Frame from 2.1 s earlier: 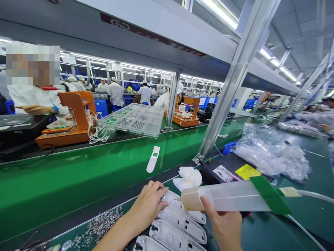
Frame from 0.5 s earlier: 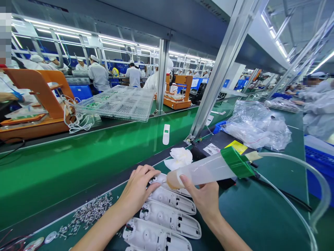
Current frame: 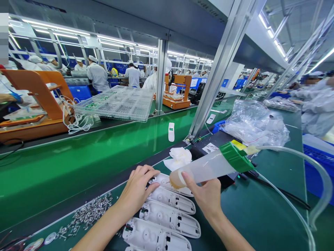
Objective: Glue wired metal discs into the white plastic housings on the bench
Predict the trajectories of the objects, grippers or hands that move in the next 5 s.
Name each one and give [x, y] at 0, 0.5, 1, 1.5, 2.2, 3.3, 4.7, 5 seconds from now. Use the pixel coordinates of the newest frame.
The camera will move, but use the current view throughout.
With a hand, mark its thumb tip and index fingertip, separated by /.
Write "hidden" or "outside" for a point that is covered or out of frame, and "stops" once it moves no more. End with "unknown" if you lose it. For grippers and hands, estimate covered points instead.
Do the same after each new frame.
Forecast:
translucent glue dispenser with green cap: [210, 167] [210, 169] [210, 167] [248, 176] [221, 178] [212, 178] hidden [241, 195]
left hand: [155, 181]/[160, 175] [155, 181]/[160, 175] [155, 181]/[160, 174] [153, 179]/[157, 171] [150, 198]/[157, 186] [151, 197]/[158, 185] [150, 198]/[157, 182] [147, 218]/[156, 199]
right hand: [183, 170]/[186, 172] [182, 172]/[185, 171] [184, 172]/[185, 172] [220, 170]/[216, 173] [189, 183]/[193, 182] [182, 185]/[186, 184] unknown

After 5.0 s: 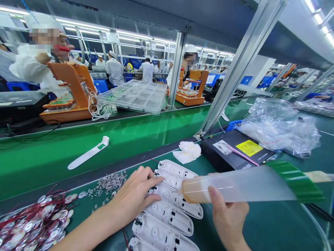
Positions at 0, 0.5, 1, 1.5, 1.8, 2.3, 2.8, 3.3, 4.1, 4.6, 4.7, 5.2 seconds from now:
translucent glue dispenser with green cap: [248, 185] [228, 185] [227, 184] [228, 186] [230, 184] [228, 183] [234, 191] [217, 195] [221, 194] [221, 194] [222, 195] [238, 201]
left hand: [155, 195]/[164, 181] [157, 195]/[166, 184] [157, 194]/[166, 185] [157, 195]/[166, 184] [157, 194]/[166, 184] [157, 194]/[166, 183] [145, 203]/[155, 192] [145, 207]/[153, 195] [145, 207]/[154, 193] stops
right hand: [211, 183]/[210, 177] [192, 185]/[196, 182] [193, 185]/[195, 183] [192, 186]/[196, 177] [192, 186]/[197, 181] [197, 183]/[199, 183] [199, 191]/[199, 185] [178, 199]/[184, 189] [183, 198]/[191, 186] [184, 198]/[192, 183] [184, 198]/[191, 186] unknown

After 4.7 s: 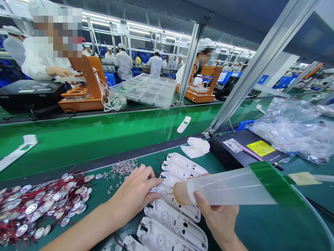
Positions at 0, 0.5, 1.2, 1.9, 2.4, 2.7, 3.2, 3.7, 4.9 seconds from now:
translucent glue dispenser with green cap: [234, 187] [250, 194] [278, 206] [249, 213] [246, 210] [250, 212] [250, 211] [270, 218] [261, 247]
left hand: [155, 192]/[163, 182] [156, 192]/[164, 180] outside/[160, 223] [156, 210]/[159, 216] [155, 209]/[161, 217] [157, 209]/[161, 215] [155, 209]/[159, 216] [155, 211]/[162, 210] [151, 234]/[161, 222]

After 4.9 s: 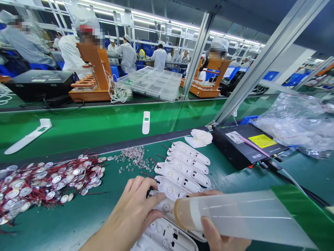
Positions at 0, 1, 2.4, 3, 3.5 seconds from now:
translucent glue dispenser with green cap: [253, 216] [258, 219] [247, 243] [239, 246] [243, 244]
left hand: [157, 207]/[166, 196] [156, 206]/[166, 195] [142, 225]/[154, 212] stops
right hand: [206, 211]/[211, 194] [209, 209]/[213, 194] [193, 240]/[204, 211] [191, 237]/[198, 207] [188, 234]/[198, 210]

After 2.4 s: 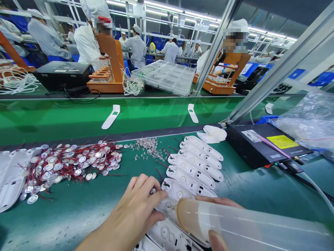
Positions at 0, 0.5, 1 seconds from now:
right hand: [209, 225]/[219, 201] [212, 219]/[215, 195] [206, 217]/[214, 199]

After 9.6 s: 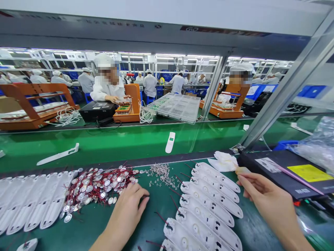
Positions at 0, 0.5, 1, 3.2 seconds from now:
left hand: [145, 195]/[148, 197] [118, 196]/[125, 195] [121, 202]/[125, 201] [128, 202]/[130, 202]
right hand: [238, 178]/[238, 176] [223, 186]/[222, 184] [189, 197]/[187, 195] unknown

